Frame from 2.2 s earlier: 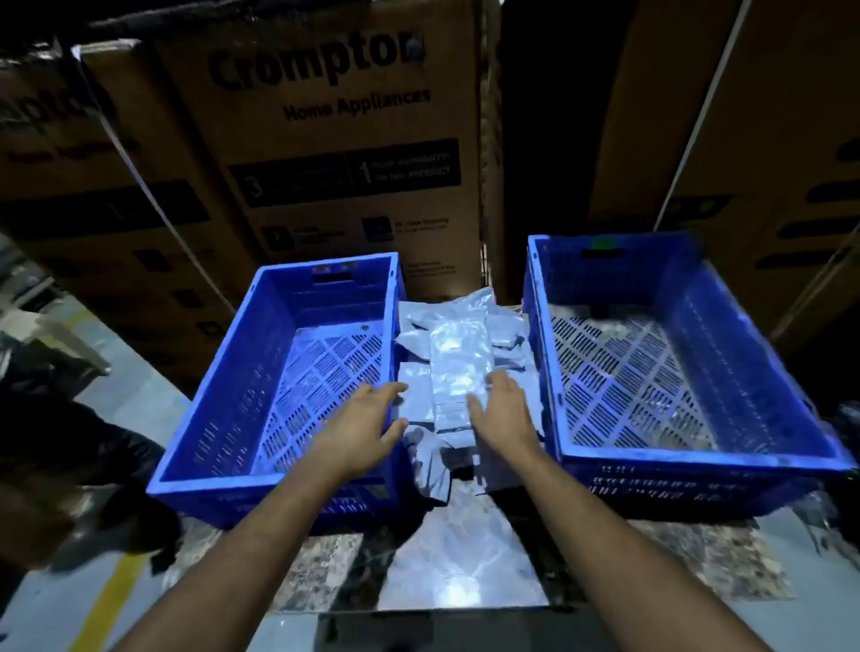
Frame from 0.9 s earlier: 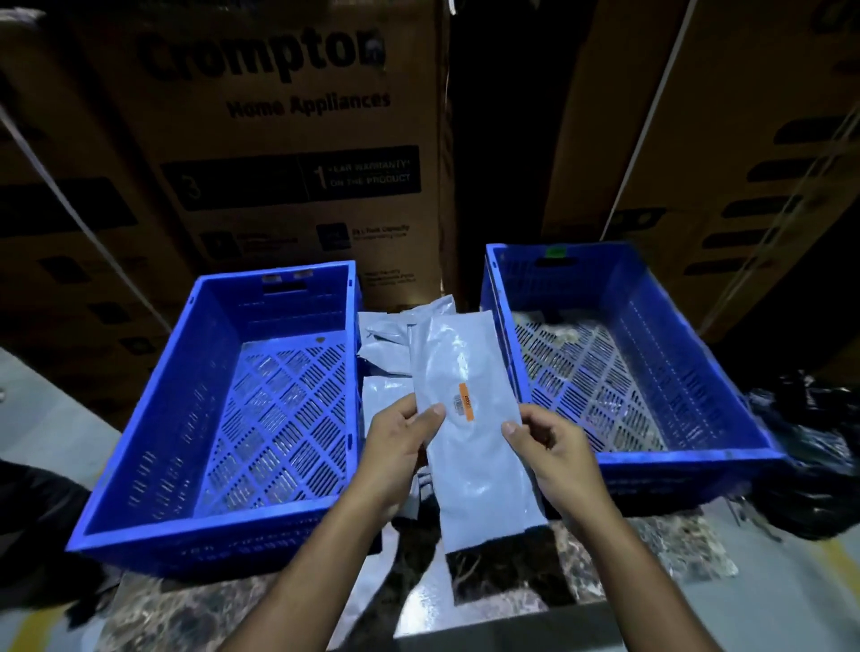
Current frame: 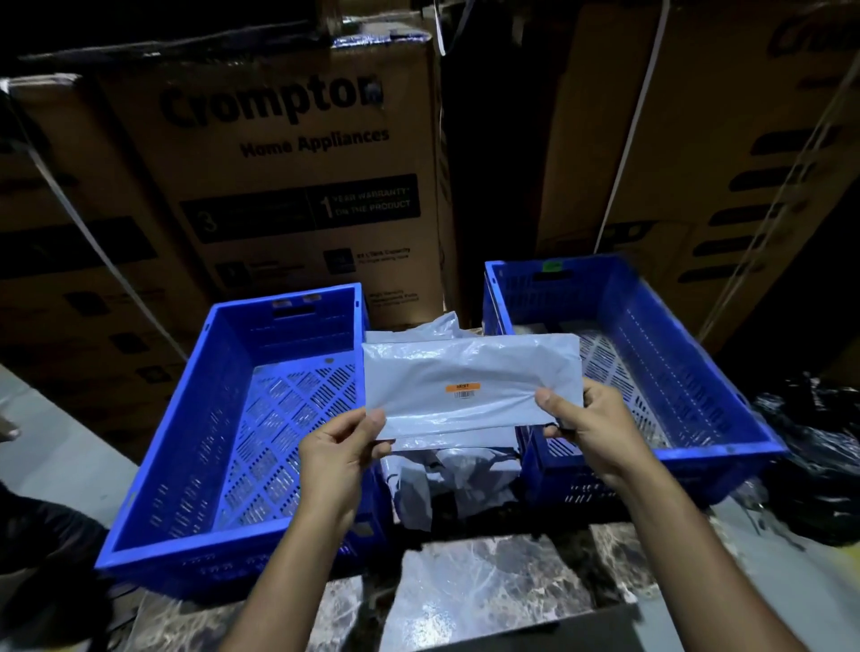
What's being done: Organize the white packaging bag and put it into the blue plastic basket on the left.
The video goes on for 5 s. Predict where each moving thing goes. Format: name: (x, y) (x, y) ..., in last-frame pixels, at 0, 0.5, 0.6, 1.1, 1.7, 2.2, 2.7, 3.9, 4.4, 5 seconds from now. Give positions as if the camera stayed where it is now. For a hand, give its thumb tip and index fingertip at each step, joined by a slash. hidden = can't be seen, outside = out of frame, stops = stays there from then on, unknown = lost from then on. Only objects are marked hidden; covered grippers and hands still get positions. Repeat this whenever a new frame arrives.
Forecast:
flat white packaging bag with orange label: (472, 384) (465, 410) (464, 426) (489, 577) (489, 580) (486, 580) (488, 582) (496, 561) (363, 419) (275, 366)
left hand: (381, 416)/(383, 415) (391, 435)/(388, 395) (390, 448)/(383, 396) (438, 608)/(438, 583) (468, 598)/(467, 555) (466, 597)/(449, 545) (464, 602)/(431, 543) (477, 574)/(474, 562) (334, 444)/(330, 431) (217, 403)/(214, 395)
right hand: (538, 394)/(536, 388) (536, 423)/(534, 376) (536, 443)/(527, 391) (549, 589)/(534, 547) (483, 600)/(478, 557) (495, 585)/(496, 541) (529, 575)/(546, 530) (527, 545)/(518, 531) (447, 427)/(445, 401) (293, 356)/(301, 349)

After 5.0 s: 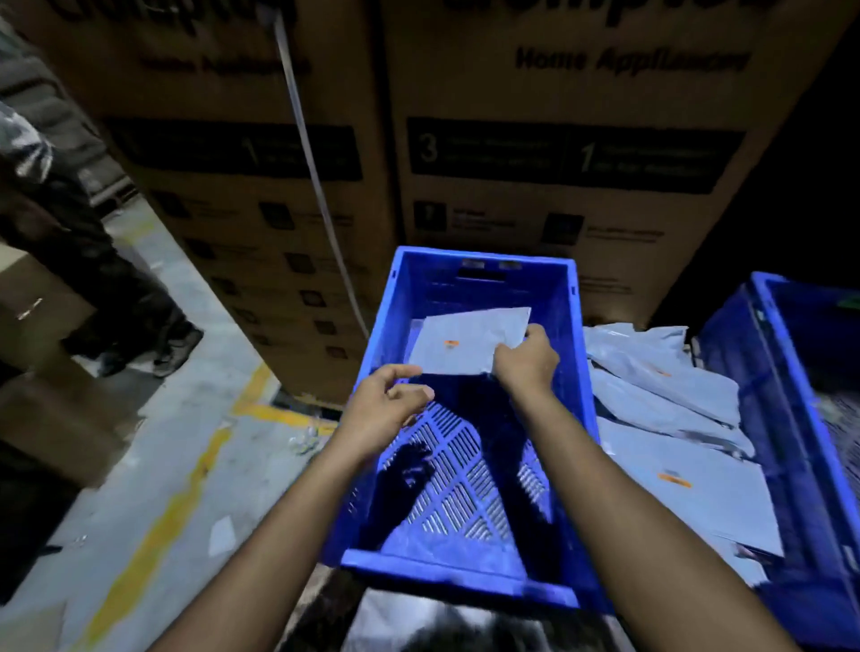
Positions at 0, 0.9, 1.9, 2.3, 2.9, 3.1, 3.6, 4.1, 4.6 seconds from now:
flat white packaging bag with orange label: (465, 343) (453, 369) (428, 361) (428, 369) stops
flat white packaging bag with orange label: (685, 484) (685, 484) (685, 484) (685, 484) (685, 484) (685, 489) outside outside outside
left hand: (432, 393)/(422, 376) (437, 438)/(442, 413) (424, 412)/(437, 398) (564, 447)/(563, 428) outside outside outside outside outside/(640, 649)
right hand: (505, 347)/(512, 338) (454, 415)/(456, 404) (435, 395)/(435, 365) (592, 425)/(589, 391) (685, 545)/(681, 509) (689, 529)/(690, 531) outside outside outside

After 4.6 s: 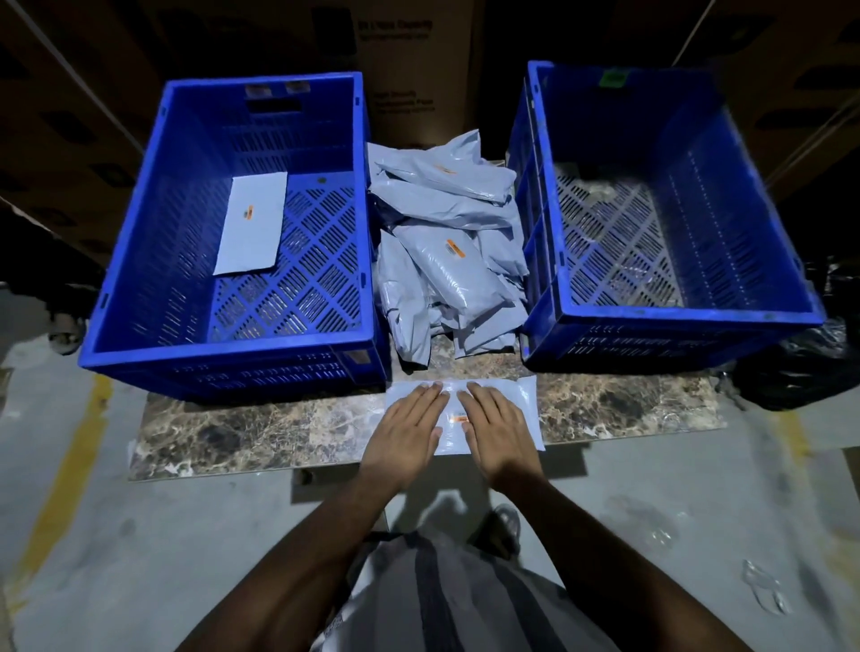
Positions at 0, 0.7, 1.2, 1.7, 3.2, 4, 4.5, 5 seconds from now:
flat white packaging bag with orange label: (460, 415) (460, 416) (457, 425) (462, 438) (465, 411) (478, 430) (528, 390) (545, 308)
left hand: (438, 425)/(441, 391) (438, 429)/(402, 380) (440, 461)/(442, 417) (443, 451)/(449, 403) (436, 419)/(412, 374) (419, 422)/(383, 410) (448, 389)/(446, 372) (440, 306)/(451, 294)
right hand: (468, 422)/(467, 394) (477, 422)/(514, 379) (502, 415)/(507, 389) (492, 430)/(487, 416) (481, 417)/(518, 374) (533, 455)/(519, 443) (618, 408)/(629, 383) (649, 312)/(657, 286)

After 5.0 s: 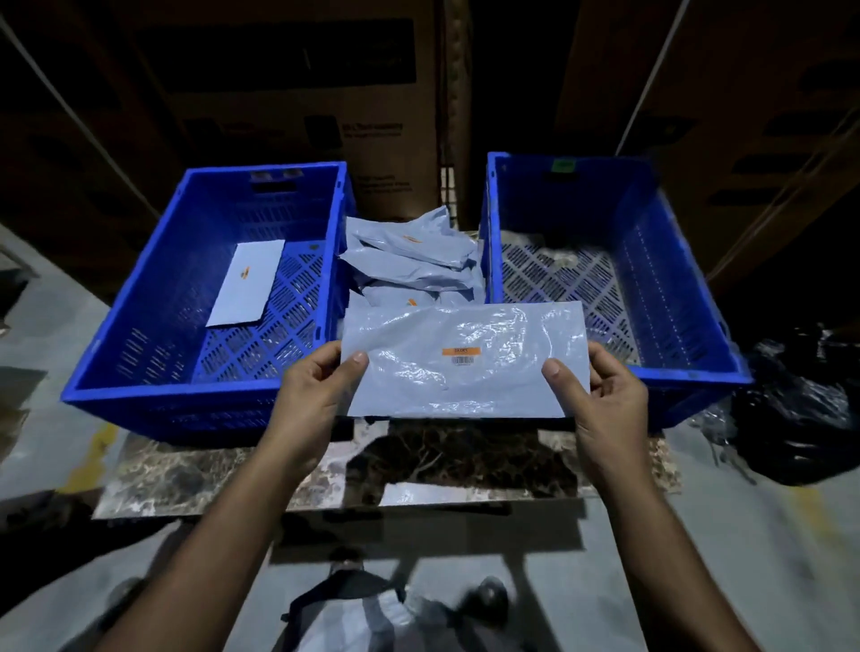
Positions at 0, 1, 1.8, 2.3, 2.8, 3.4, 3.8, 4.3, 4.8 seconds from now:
flat white packaging bag with orange label: (465, 360) (239, 236) (242, 268) (247, 279) stops
white packaging bag with black strip: (403, 298) (403, 298) (403, 298) (403, 298) (403, 298) (403, 298) (402, 305) (383, 281) (405, 305)
left hand: (365, 355)/(375, 345) (179, 285)/(163, 273) (146, 292)/(139, 264) (146, 291)/(136, 262) (197, 278)/(194, 258) (352, 290)/(358, 280) (349, 310)/(351, 298) (335, 290)/(340, 276) (334, 320)/(352, 305)
right hand: (548, 365)/(556, 342) (242, 244)/(244, 233) (237, 257)/(246, 250) (232, 303)/(242, 285) (225, 242)/(231, 227) (395, 330)/(410, 328) (415, 341)/(414, 332) (427, 320)/(456, 263) (471, 334)/(513, 264)

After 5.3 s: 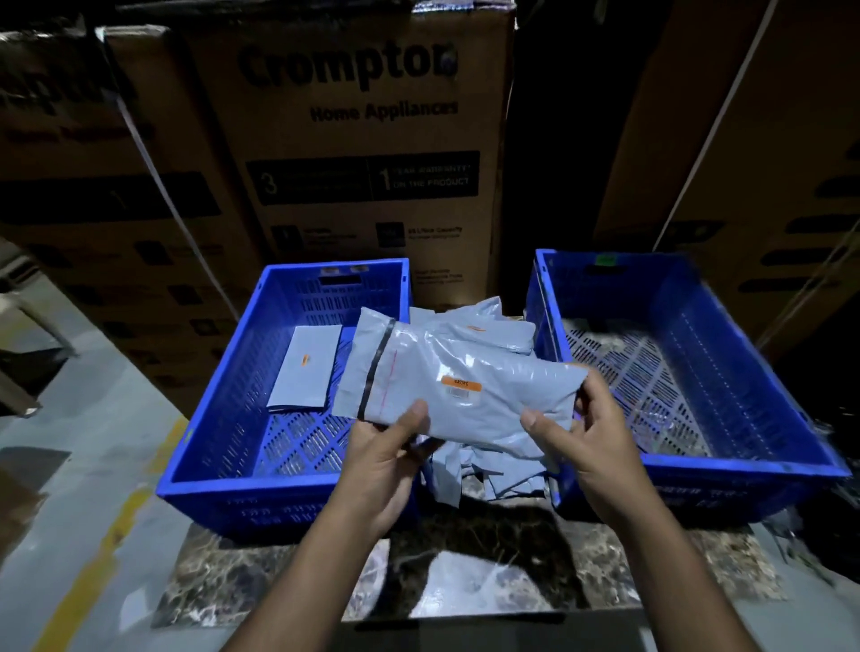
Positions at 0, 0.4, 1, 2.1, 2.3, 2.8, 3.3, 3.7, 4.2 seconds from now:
white packaging bag with black strip: (457, 387) (481, 470) (487, 521) (500, 556) (500, 557) (503, 553) (501, 555) (497, 574) (503, 573)
left hand: (424, 407)/(419, 380) (469, 428)/(467, 406) (461, 552)/(456, 535) (447, 568)/(433, 565) (451, 568)/(442, 551) (507, 608)/(490, 537) (490, 616)/(490, 536) (476, 574)/(485, 536) (476, 566)/(468, 518)
right hand: (524, 418)/(541, 378) (494, 456)/(501, 413) (548, 547)/(565, 534) (564, 549)/(533, 518) (530, 566)/(524, 535) (511, 597)/(510, 537) (517, 610)/(509, 538) (513, 576)/(510, 545) (531, 571)/(536, 525)

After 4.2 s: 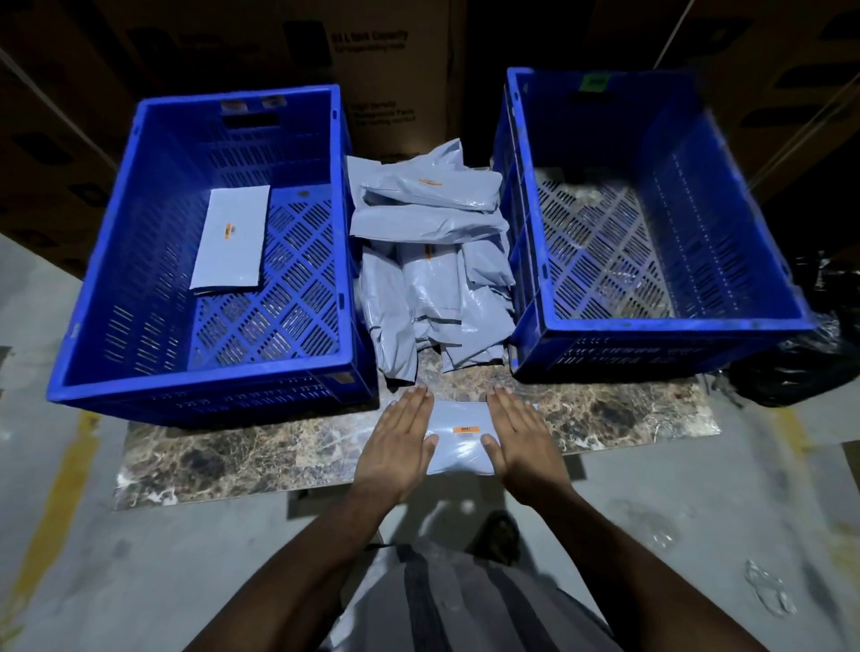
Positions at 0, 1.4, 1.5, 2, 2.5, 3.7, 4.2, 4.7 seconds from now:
white packaging bag with black strip: (460, 436) (459, 422) (458, 422) (454, 428) (480, 414) (229, 209) (219, 229) (217, 231)
left hand: (433, 432)/(425, 390) (444, 446)/(417, 395) (445, 444)/(407, 394) (412, 449)/(395, 406) (463, 429)/(447, 402) (129, 254)/(118, 224) (135, 253)/(109, 209) (128, 248)/(103, 203)
right hand: (486, 432)/(493, 391) (491, 441)/(514, 396) (493, 435)/(518, 395) (462, 422)/(464, 379) (495, 408)/(498, 383) (229, 230)/(244, 168) (215, 235)/(233, 203) (211, 275)/(217, 230)

